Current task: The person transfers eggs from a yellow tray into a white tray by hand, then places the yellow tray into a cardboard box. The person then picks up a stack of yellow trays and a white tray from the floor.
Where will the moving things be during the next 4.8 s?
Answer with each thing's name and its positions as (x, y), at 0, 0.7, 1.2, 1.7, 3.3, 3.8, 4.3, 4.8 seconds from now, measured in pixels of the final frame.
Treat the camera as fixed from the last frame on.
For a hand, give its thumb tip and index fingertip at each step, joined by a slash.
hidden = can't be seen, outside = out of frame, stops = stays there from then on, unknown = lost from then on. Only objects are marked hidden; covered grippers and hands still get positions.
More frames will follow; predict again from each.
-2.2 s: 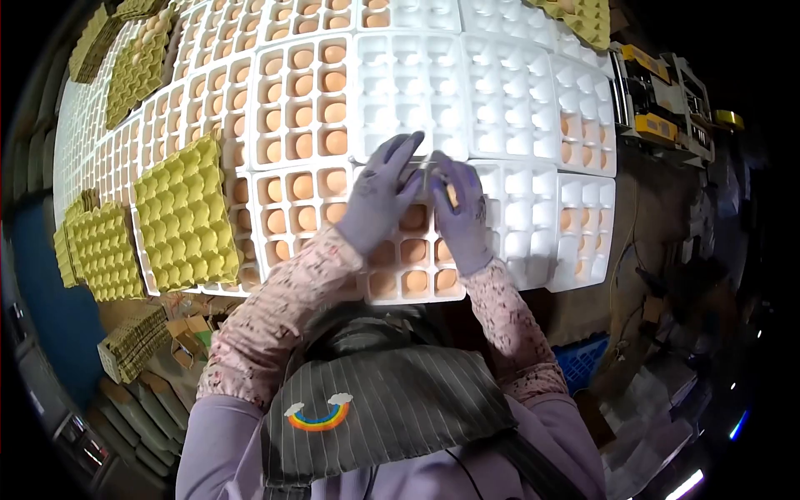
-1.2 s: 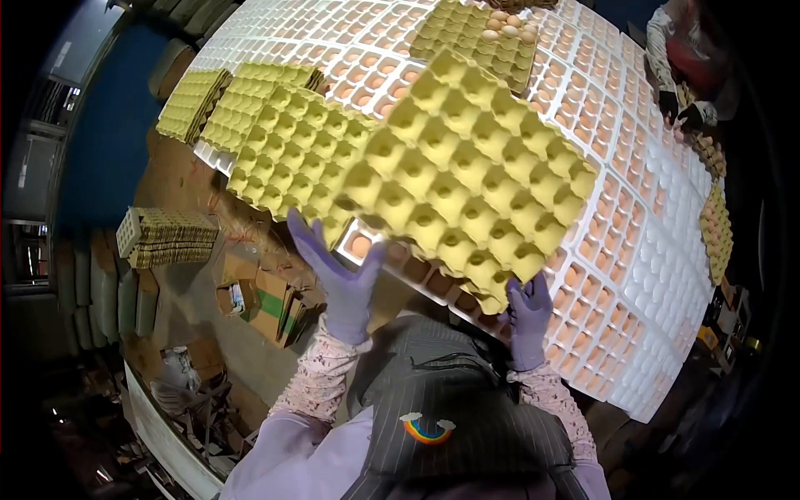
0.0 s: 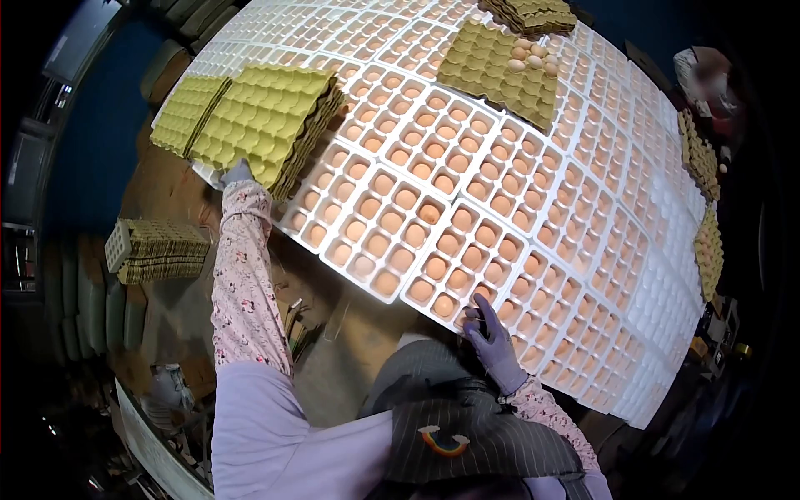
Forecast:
empty yellow egg tray: (265, 122) (262, 108) (268, 117) (425, 177) hidden hidden (395, 167) (395, 167)
stack of yellow egg trays: (285, 137) (277, 128) (285, 131) (411, 183) hidden hidden (402, 180) (402, 180)
yellow pulp egg tray: hidden hidden hidden hidden (512, 484) (502, 489) outside (629, 417)
left hand: (242, 175)/(238, 163) (240, 158)/(246, 155) (285, 202)/(263, 172) (423, 206)/(434, 185) (536, 477)/(530, 473) (531, 479)/(527, 479) (536, 495)/(531, 495) (616, 404)/(618, 393)
right hand: (470, 330)/(480, 297) (497, 349)/(509, 323) (497, 358)/(509, 335) (536, 428)/(551, 413) (484, 498)/(481, 494) outside/(471, 499) outside (634, 447)/(635, 431)

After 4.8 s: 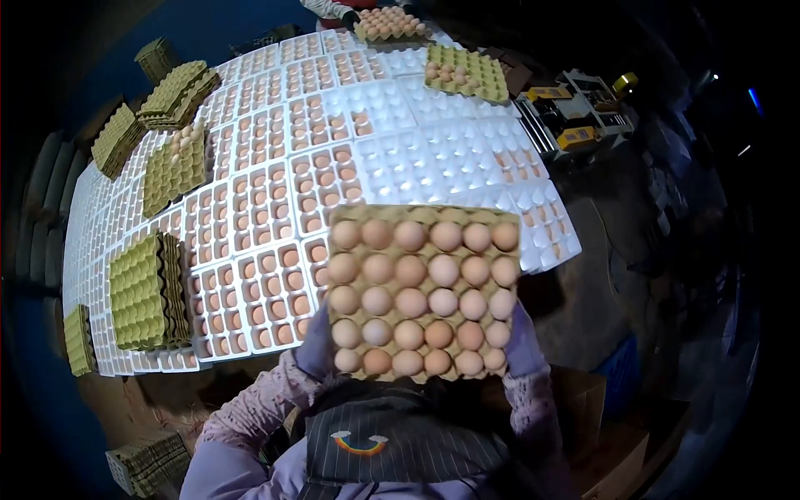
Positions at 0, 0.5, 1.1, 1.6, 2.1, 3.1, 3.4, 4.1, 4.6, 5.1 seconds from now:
yellow pulp egg tray: (422, 292) (286, 266) stops
handful of brown eggs: (378, 234) (234, 236) (205, 231) (222, 227) (254, 213) (350, 180) (378, 172) hidden hidden hidden
handful of brown eggs: (476, 236) (295, 202) (285, 200) (273, 205) (369, 210) (422, 169) hidden hidden hidden hidden
handful of brown eggs: (378, 269) (244, 259) (238, 256) (238, 256) (238, 256) (238, 256) (238, 256) (231, 256) (236, 238) (269, 199)
handful of brown eggs: (475, 271) (304, 222) (300, 223) (300, 223) (300, 223) (300, 223) (300, 223) (296, 218) (275, 215) (385, 202)
handful of brown eggs: (376, 301) (245, 278) stops
handful of brown eggs: (472, 304) (311, 245) stops
handful of brown eggs: (376, 332) (254, 302) stops
handful of brown eggs: (470, 335) (323, 269) stops
handful of brown eggs: (376, 361) (263, 325) stops
handful of brown eggs: (468, 362) (334, 292) stops
left hand: (344, 304)/(363, 288) (220, 299)/(217, 284) (183, 235)/(190, 223) (226, 221)/(227, 209) (229, 195)/(266, 205) (406, 160)/(395, 145) (377, 174)/(364, 155) (211, 245)/(213, 245) (240, 245)/(241, 228) (250, 173)/(276, 188)
right hand: (497, 305)/(485, 287) (351, 222)/(352, 207) (285, 197)/(288, 183) (272, 218)/(269, 198) (380, 175)/(355, 207) (418, 165)/(412, 149) (388, 176)/(381, 162) (299, 219)/(300, 203) (273, 222)/(279, 216) (389, 180)/(374, 193)

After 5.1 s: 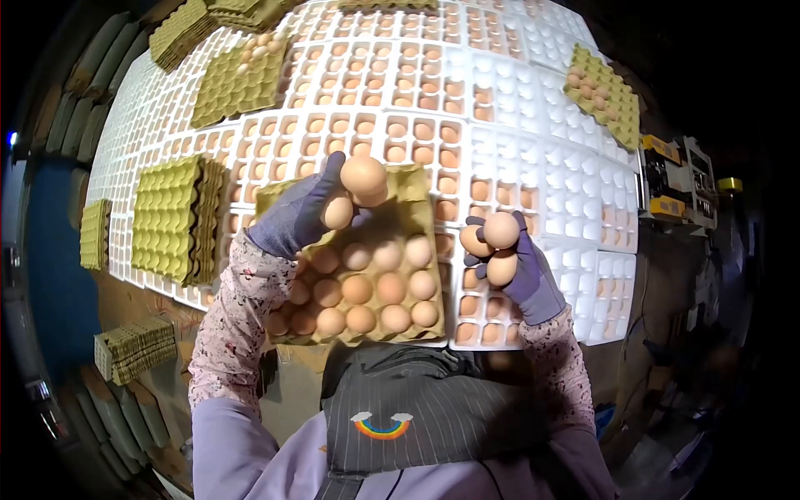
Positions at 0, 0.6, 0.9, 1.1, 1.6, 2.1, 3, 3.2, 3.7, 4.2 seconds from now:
handful of brown eggs: (355, 191) (482, 160) (495, 152) (506, 146) hidden hidden hidden hidden hidden hidden
handful of brown eggs: (492, 245) (516, 187) (524, 166) (528, 154) hidden hidden hidden hidden hidden hidden
handful of brown eggs: (293, 262) (293, 262) (293, 262) (293, 262) (293, 262) (290, 263) (394, 213) (482, 141) hidden hidden
handful of brown eggs: (388, 254) (388, 254) (388, 254) (388, 254) (388, 254) (382, 248) (482, 246) (532, 204) (526, 124) hidden
left hand: (338, 153)/(367, 175) (494, 143)/(491, 138) (513, 124)/(508, 109) (516, 118)/(509, 102) (283, 274)/(279, 243) (283, 265)/(275, 243) (376, 181)/(405, 203) (485, 130)/(475, 143) (515, 101)/(512, 90) (563, 98)/(558, 81)
right hand: (510, 224)/(482, 222) (516, 165)/(510, 157) (525, 128)/(523, 113) (538, 140)/(536, 124) (416, 259)/(409, 229) (388, 260)/(387, 229) (502, 225)/(471, 229) (544, 189)/(529, 185) (532, 106)/(523, 95) (575, 106)/(573, 93)

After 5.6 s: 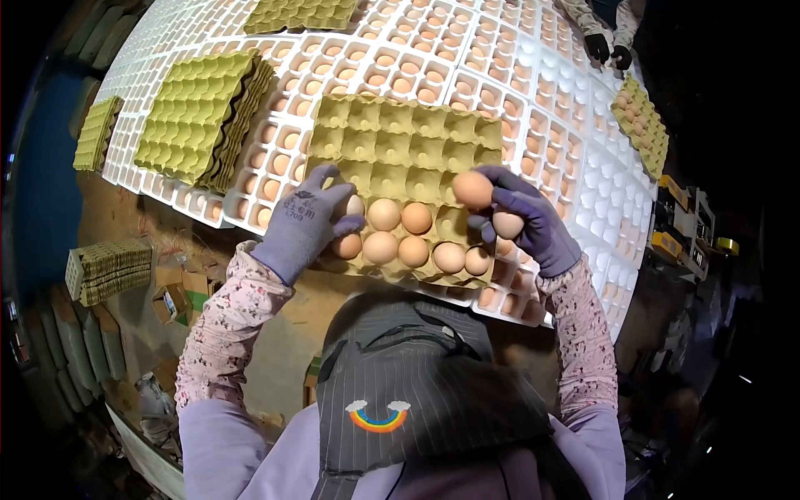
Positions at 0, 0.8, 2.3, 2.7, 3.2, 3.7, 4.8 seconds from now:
handful of brown eggs: (354, 210) (528, 287) hidden hidden hidden hidden hidden
handful of brown eggs: (488, 206) (540, 302) hidden hidden hidden hidden hidden
handful of brown eggs: (348, 245) (348, 245) (348, 245) (326, 238) (357, 234) (501, 276) hidden
handful of brown eggs: (449, 257) (449, 257) (449, 257) (445, 255) (423, 244) (554, 291) (607, 274)
left hand: (354, 218)/(346, 187) (538, 303)/(532, 274) (383, 261)/(380, 231) (286, 221)/(290, 200) (355, 244)/(365, 215) (502, 256)/(518, 260) (613, 242)/(619, 218)
right hand: (492, 199)/(474, 181) (562, 295)/(545, 287) (504, 283)/(508, 259) (456, 267)/(467, 245) (418, 261)/(426, 238) (583, 278)/(544, 275) (618, 254)/(624, 239)

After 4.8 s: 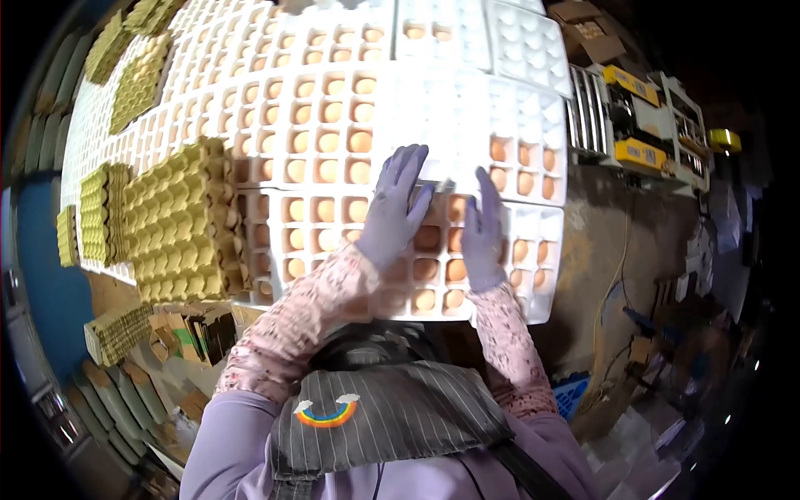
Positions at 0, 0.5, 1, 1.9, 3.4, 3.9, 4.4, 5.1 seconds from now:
yellow pulp egg tray: (179, 225) (183, 228) (70, 229) (92, 216) stops
handful of brown eggs: hidden hidden hidden (146, 205) (289, 210) (407, 160) hidden hidden
handful of brown eggs: hidden hidden hidden (124, 174) (371, 228) (432, 173) hidden hidden
left hand: (427, 190)/(423, 151) (144, 274)/(136, 270) (73, 278)/(68, 277) (144, 190)/(143, 172) (279, 205)/(294, 184) (418, 138)/(421, 120) (368, 163)/(363, 125) (130, 175)/(140, 163)
right hand: (470, 201)/(479, 174) (214, 265)/(231, 226) (97, 303)/(82, 263) (115, 161)/(124, 160) (372, 232)/(390, 214) (434, 175)/(426, 158) (395, 129)/(397, 108) (155, 164)/(171, 145)

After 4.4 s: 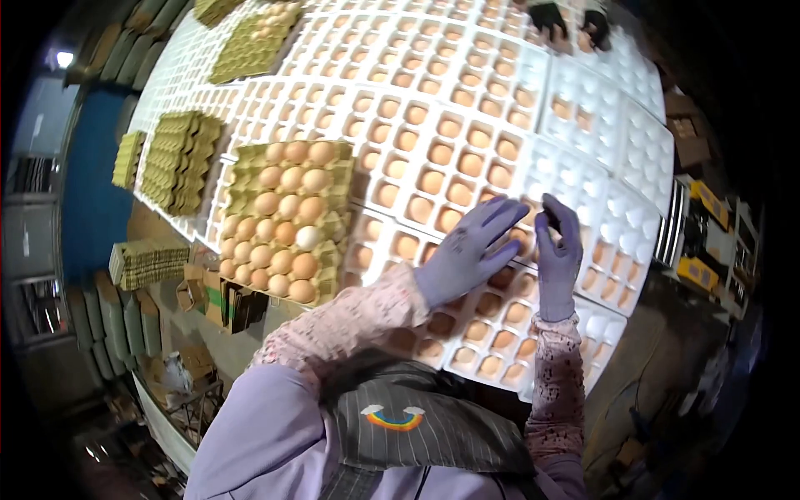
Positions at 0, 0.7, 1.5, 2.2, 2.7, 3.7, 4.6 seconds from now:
handful of brown eggs: hidden (237, 143) (281, 177) (540, 153) hidden hidden hidden
handful of brown eggs: hidden (282, 148) (346, 200) (596, 196) (592, 189) hidden hidden
handful of brown eggs: hidden hidden hidden hidden hidden (193, 204) (238, 215)
handful of pale and brown eggs: hidden hidden hidden hidden hidden (289, 206) (350, 282)
left hand: (514, 248)/(520, 210) (236, 144)/(250, 134) (288, 184)/(292, 161) (549, 176)/(553, 156) (583, 156)/(582, 128) (184, 191)/(199, 188) (238, 230)/(242, 209)
right hand: (539, 219)/(545, 198) (273, 145)/(294, 130) (366, 173)/(351, 188) (580, 208)/(583, 190) (602, 181)/(612, 152) (279, 215)/(297, 197) (373, 267)/(348, 266)

